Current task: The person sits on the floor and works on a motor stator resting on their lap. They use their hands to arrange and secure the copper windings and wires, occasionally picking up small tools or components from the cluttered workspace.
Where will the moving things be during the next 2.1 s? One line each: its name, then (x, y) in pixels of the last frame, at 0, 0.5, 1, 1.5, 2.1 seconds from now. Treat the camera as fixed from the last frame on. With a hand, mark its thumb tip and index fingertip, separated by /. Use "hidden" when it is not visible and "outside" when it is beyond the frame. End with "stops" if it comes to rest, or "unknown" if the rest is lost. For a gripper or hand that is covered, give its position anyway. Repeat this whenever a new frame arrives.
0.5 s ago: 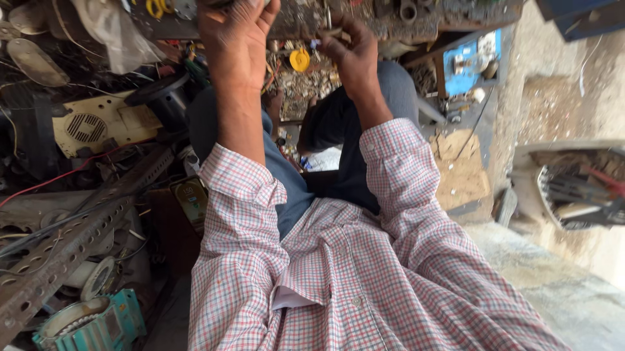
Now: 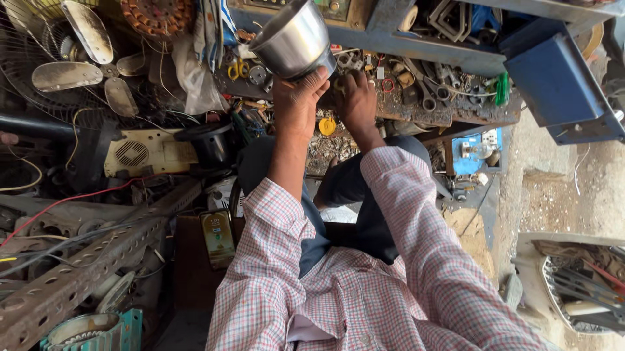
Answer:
stainless steel mixer jar with black base: (293, 41) (288, 44) (305, 68) (315, 76) (315, 74)
left hand: (322, 69)/(301, 46) (317, 69)/(292, 49) (310, 97)/(277, 58) (322, 92)/(300, 49) (319, 93)/(288, 43)
right hand: (330, 82)/(337, 67) (343, 99)/(351, 88) (332, 202)/(333, 194) (325, 204)/(325, 195) (317, 203)/(319, 194)

